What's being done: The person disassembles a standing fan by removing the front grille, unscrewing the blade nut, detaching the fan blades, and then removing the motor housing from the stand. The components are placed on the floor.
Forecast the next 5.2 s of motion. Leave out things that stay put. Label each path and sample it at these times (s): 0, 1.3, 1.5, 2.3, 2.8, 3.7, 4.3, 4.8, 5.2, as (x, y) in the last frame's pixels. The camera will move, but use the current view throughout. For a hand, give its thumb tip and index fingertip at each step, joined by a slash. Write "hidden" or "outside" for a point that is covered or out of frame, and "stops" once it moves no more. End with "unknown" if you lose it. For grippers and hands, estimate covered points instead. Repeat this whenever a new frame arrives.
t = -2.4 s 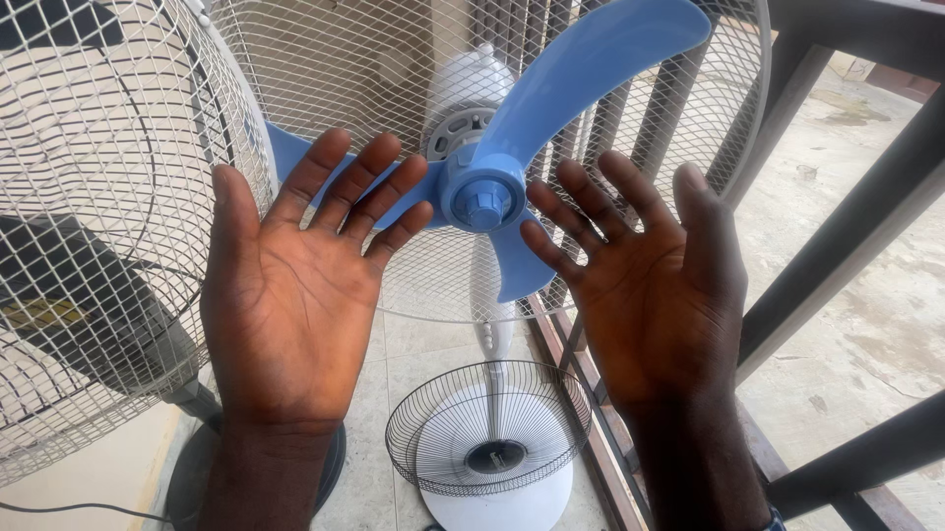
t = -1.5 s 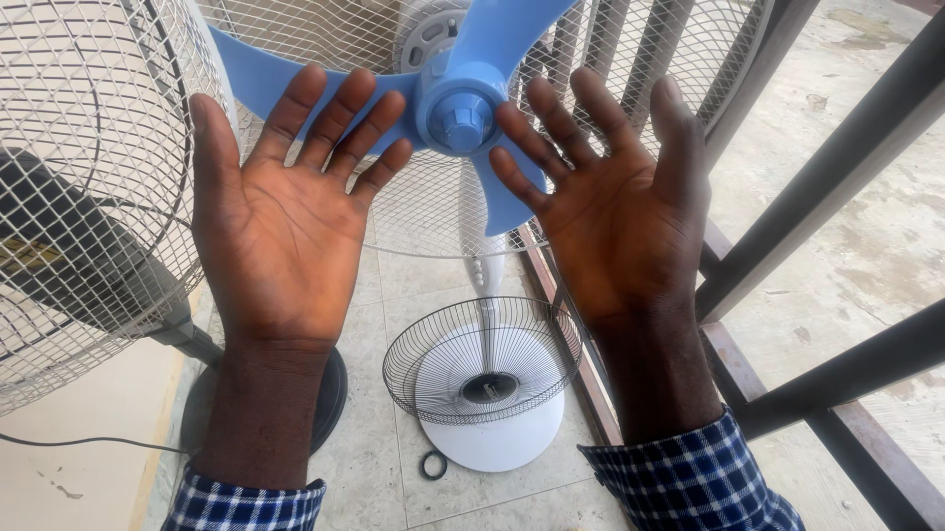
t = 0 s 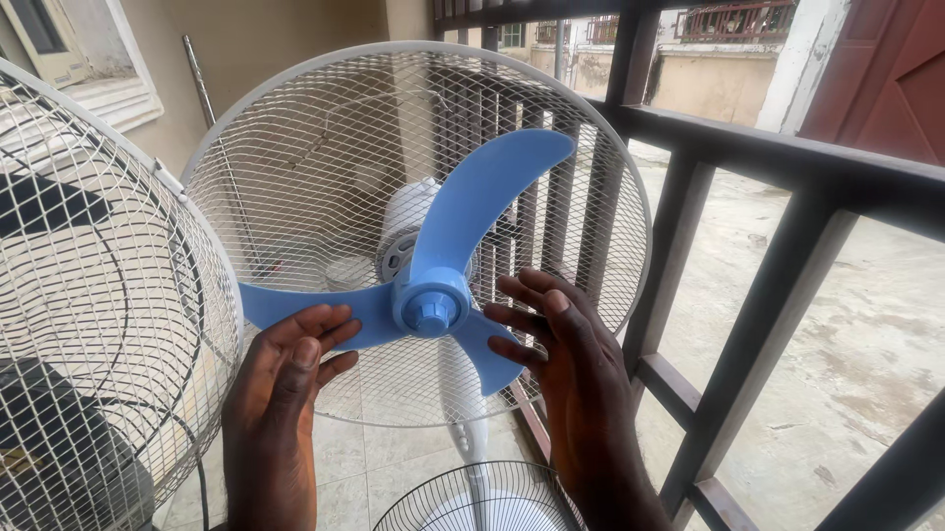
black wire fan grille: (480, 504) (472, 524) (476, 519) outside outside outside outside outside outside
left hand: (301, 332)/(326, 311) (430, 484)/(407, 442) (439, 488)/(414, 454) (438, 511)/(432, 514) outside outside outside outside outside
right hand: (556, 292)/(517, 274) (492, 438)/(495, 430) (489, 440)/(491, 428) (490, 497)/(474, 486) outside outside outside outside outside

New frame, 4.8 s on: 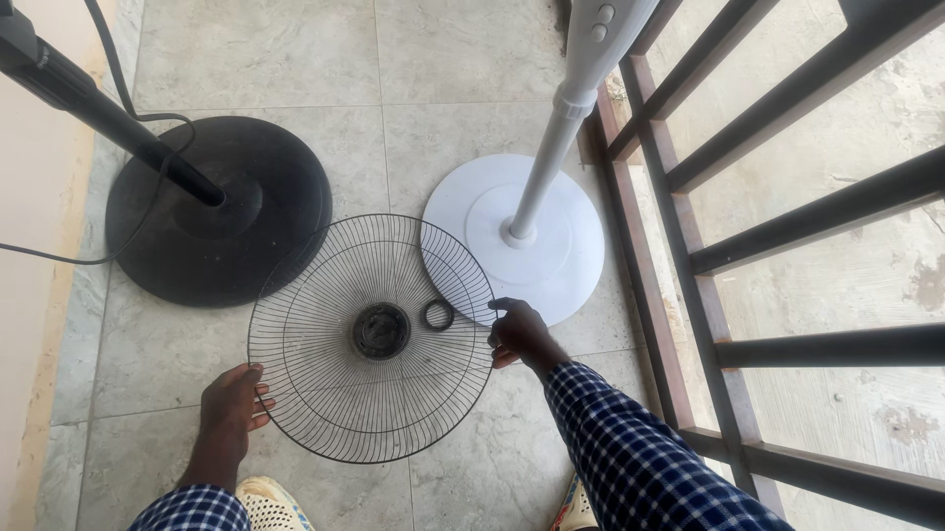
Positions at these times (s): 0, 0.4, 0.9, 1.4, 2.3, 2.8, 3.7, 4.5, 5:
black wire fan grille: (375, 335) (380, 349) (852, 271) stops
left hand: (256, 368)/(254, 369) (263, 350)/(261, 365) (283, 234)/(324, 240) (332, 54)/(417, 66) unknown
right hand: (494, 338)/(492, 307) (491, 324)/(506, 306) (569, 283)/(583, 268) (879, 91)/(793, 59) unknown

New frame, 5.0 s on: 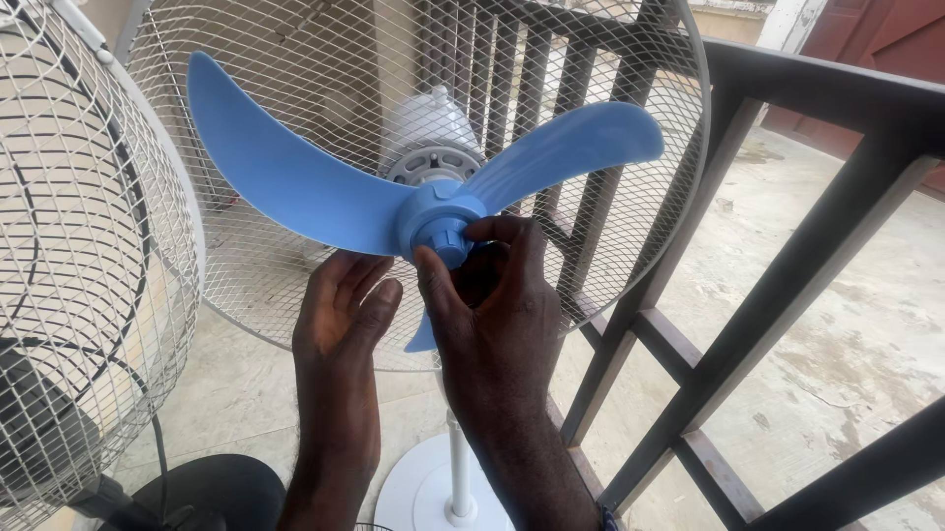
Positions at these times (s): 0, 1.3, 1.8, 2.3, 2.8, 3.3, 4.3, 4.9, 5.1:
blue three-blade fan propeller: (440, 215) (450, 221) (452, 229) (452, 230) (449, 230) (449, 229) (457, 235) (463, 242) (464, 236)
blue blade nut: (444, 243) (463, 249) (464, 253) (467, 255) (465, 258) (462, 256) (470, 263) (474, 263) (476, 257)
left hand: (382, 278)/(376, 241) (389, 272)/(385, 222) (366, 263)/(415, 252) (380, 266)/(421, 268) (380, 260)/(412, 276) (385, 253)/(413, 273) (405, 270)/(423, 277) stops
right hand: (423, 255)/(475, 236) (444, 252)/(473, 248) (455, 246)/(490, 234) (457, 256)/(480, 257) (454, 260)/(471, 260) (450, 259)/(475, 259) (469, 242)/(428, 299) (450, 274)/(486, 342) (448, 282)/(486, 332)

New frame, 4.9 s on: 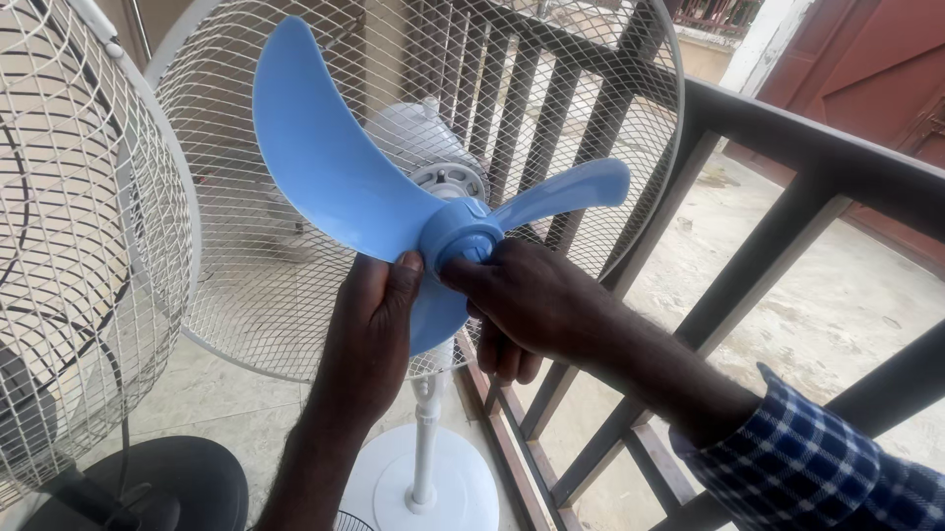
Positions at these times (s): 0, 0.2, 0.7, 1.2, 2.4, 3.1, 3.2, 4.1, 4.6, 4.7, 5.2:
blue three-blade fan propeller: (459, 233) (460, 228) (462, 229) (457, 235) (477, 225) (470, 229) (473, 227) (465, 234) (450, 240) (445, 238) (439, 238)
blue blade nut: (471, 254) (472, 249) (474, 253) (471, 264) (488, 250) (484, 255) (486, 255) (473, 261) (449, 267) stops
left hand: (408, 254)/(427, 259) (412, 251)/(427, 263) (416, 251)/(424, 275) (409, 232)/(432, 270) (427, 232)/(447, 286) (429, 225)/(434, 280) (430, 224)/(434, 283) (422, 229)/(440, 261) (397, 232)/(419, 256) (391, 231)/(413, 249) (429, 255)/(406, 226)
right hand: (454, 261)/(482, 326) (451, 269)/(482, 317) (457, 289)/(475, 304) (445, 273)/(487, 248) (499, 234)/(509, 250) (456, 275)/(487, 243) (459, 262)/(495, 250) (455, 263)/(496, 262) (480, 251)/(473, 302) (492, 253)/(480, 307) (457, 300)/(476, 270)

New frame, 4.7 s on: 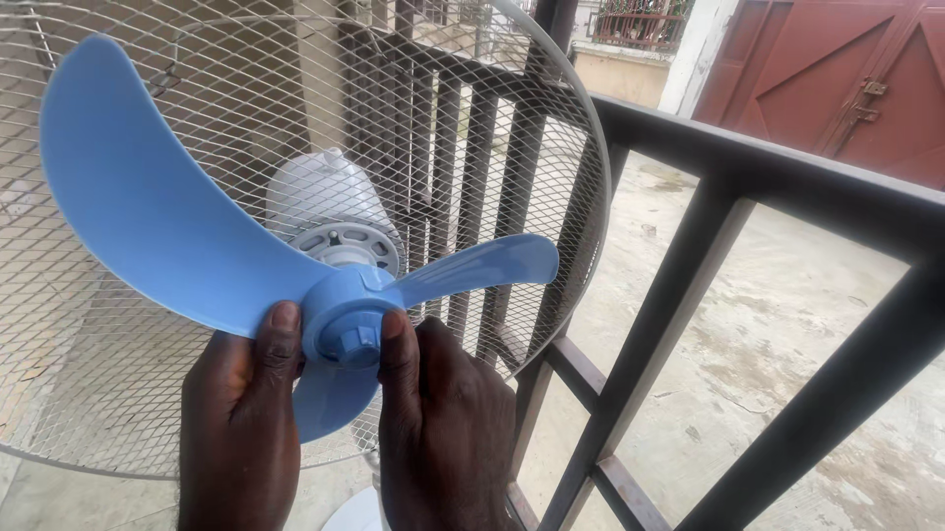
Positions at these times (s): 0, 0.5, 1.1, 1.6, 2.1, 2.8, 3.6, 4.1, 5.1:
blue three-blade fan propeller: (351, 304) (344, 305) (348, 306) (339, 307) (338, 297) (335, 293) (331, 283) (344, 293) (349, 291)
blue blade nut: (354, 341) (354, 341) (355, 344) (346, 341) (342, 332) (339, 326) (340, 322) (351, 332) (369, 336)
left hand: (278, 307)/(318, 319) (326, 329)/(308, 293) (284, 320)/(296, 300) (295, 321)/(313, 307) (289, 324)/(252, 358) (359, 357)/(324, 315) (363, 350)/(310, 316) (370, 372)/(364, 321) (317, 331)/(280, 307)
right hand: (399, 319)/(397, 378) (366, 377)/(389, 337) (335, 372)/(385, 356) (329, 384)/(376, 336) (316, 382)/(385, 345) (372, 397)/(366, 358) (363, 372)/(372, 341) (431, 323)/(420, 305) (347, 364)/(374, 309)

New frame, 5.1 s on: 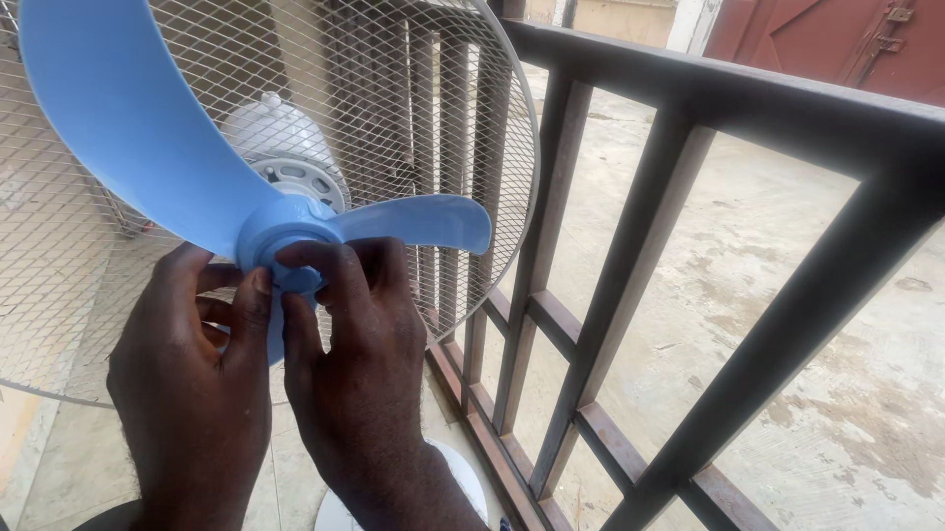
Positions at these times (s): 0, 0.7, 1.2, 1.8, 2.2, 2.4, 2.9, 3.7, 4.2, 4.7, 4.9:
left hand: (257, 273)/(223, 253) (227, 269)/(240, 278) (234, 272)/(238, 279) (243, 273)/(247, 268) (230, 270)/(238, 262) (229, 264)/(239, 262) (222, 267)/(241, 279) (218, 274)/(242, 282) (221, 276)/(243, 286) stops
right hand: (281, 298)/(298, 243) (256, 290)/(308, 267) (255, 292)/(320, 268) (273, 287)/(335, 278) (281, 290)/(307, 254) (263, 289)/(326, 277) (260, 291)/(326, 270) (263, 301)/(335, 273) (276, 282)/(327, 293) (267, 301)/(326, 278) (283, 291)/(332, 308)

